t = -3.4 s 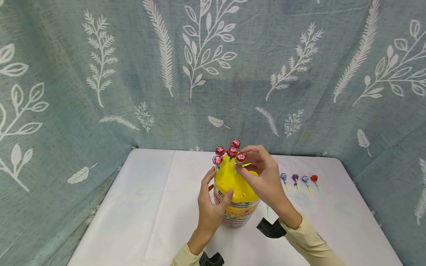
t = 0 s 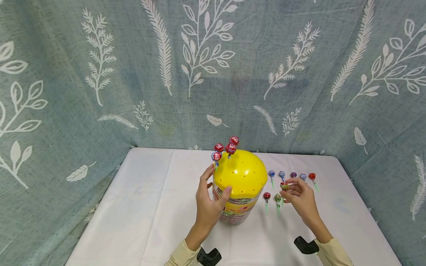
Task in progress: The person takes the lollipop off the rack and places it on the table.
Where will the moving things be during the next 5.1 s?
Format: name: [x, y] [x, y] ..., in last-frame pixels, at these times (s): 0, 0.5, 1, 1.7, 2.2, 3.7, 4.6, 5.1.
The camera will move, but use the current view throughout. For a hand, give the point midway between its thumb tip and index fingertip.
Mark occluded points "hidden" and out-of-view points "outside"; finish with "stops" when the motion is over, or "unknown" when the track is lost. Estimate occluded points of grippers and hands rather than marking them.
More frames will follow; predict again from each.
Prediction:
green lollipop with red top and green stick: [284, 187] [288, 194] [289, 200] stops
red lollipop with green stick: [234, 140] [234, 140] [234, 140] [234, 140] [234, 140] [234, 141] [236, 136] [247, 140]
right hand: [274, 186] [280, 195] [283, 202] [279, 187] [276, 169] [229, 144] [228, 138] [239, 140]

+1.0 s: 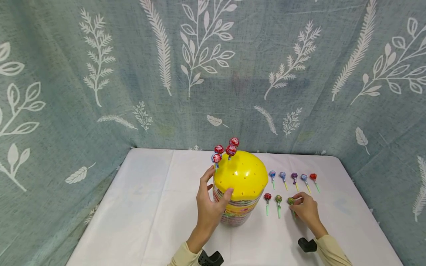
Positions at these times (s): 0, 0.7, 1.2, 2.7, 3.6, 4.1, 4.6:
red lollipop with green stick: [234, 142] [234, 142] [234, 142] [234, 142] [236, 138] [247, 141] [264, 149]
right hand: [283, 203] [280, 188] [276, 170] [229, 145] [228, 139] [239, 142] [255, 150]

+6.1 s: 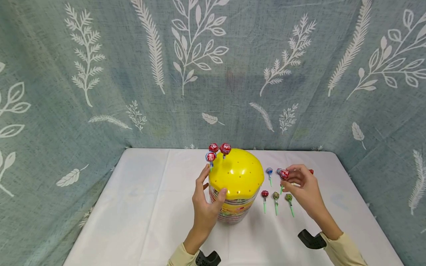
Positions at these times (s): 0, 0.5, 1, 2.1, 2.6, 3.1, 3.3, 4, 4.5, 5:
red lollipop with green stick: [284, 176] [291, 183] [300, 188] [302, 198] stops
right hand: [275, 176] [281, 183] [290, 187] [295, 199] [292, 196] [278, 181] [273, 177] [264, 167] [241, 161] [220, 155]

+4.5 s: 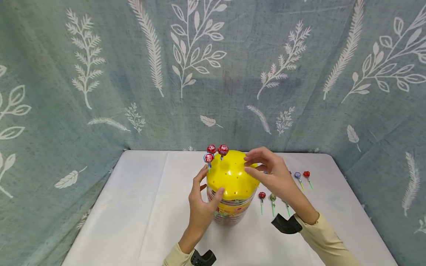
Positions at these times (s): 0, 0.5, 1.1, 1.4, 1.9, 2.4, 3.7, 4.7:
dark red lollipop with yellow stick: [223, 151] [223, 151] [222, 150] [228, 144] [245, 145] [265, 151] [297, 168] [304, 187]
right hand: [239, 162] [218, 157] [212, 151] [219, 146] [236, 147] [255, 153] [288, 170] [296, 187]

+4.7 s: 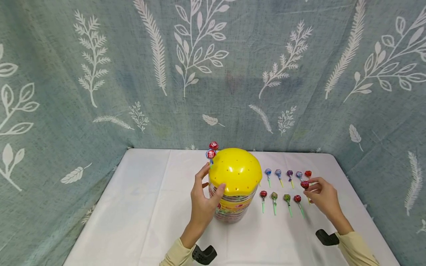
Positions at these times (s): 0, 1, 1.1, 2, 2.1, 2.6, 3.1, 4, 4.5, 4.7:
dark red lollipop with yellow stick: [305, 185] [306, 198] stops
dark red lollipop with yellow stick: [214, 146] [214, 146] [214, 146] [214, 146] [214, 146] [214, 146] [214, 146] [211, 147] [214, 142] [220, 139]
right hand: [297, 186] [300, 200] [301, 199] [278, 169] [274, 166] [256, 160] [229, 150] [206, 150] [206, 144] [212, 140]

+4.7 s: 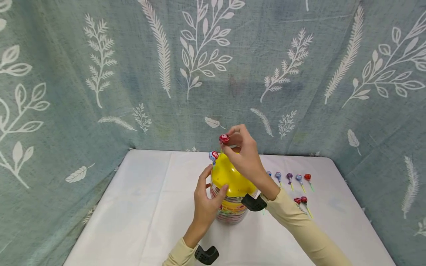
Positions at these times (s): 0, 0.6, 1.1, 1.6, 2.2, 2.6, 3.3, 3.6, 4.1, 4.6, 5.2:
dark red lollipop with yellow stick: [224, 140] [260, 141] [284, 151] [302, 163] [317, 177] [319, 184] [316, 194] [314, 198] [316, 199] [316, 199] hidden
right hand: [217, 141] [252, 143] [276, 152] [294, 164] [307, 177] [311, 184] [308, 195] [308, 200] [307, 190] [286, 163] [266, 156]

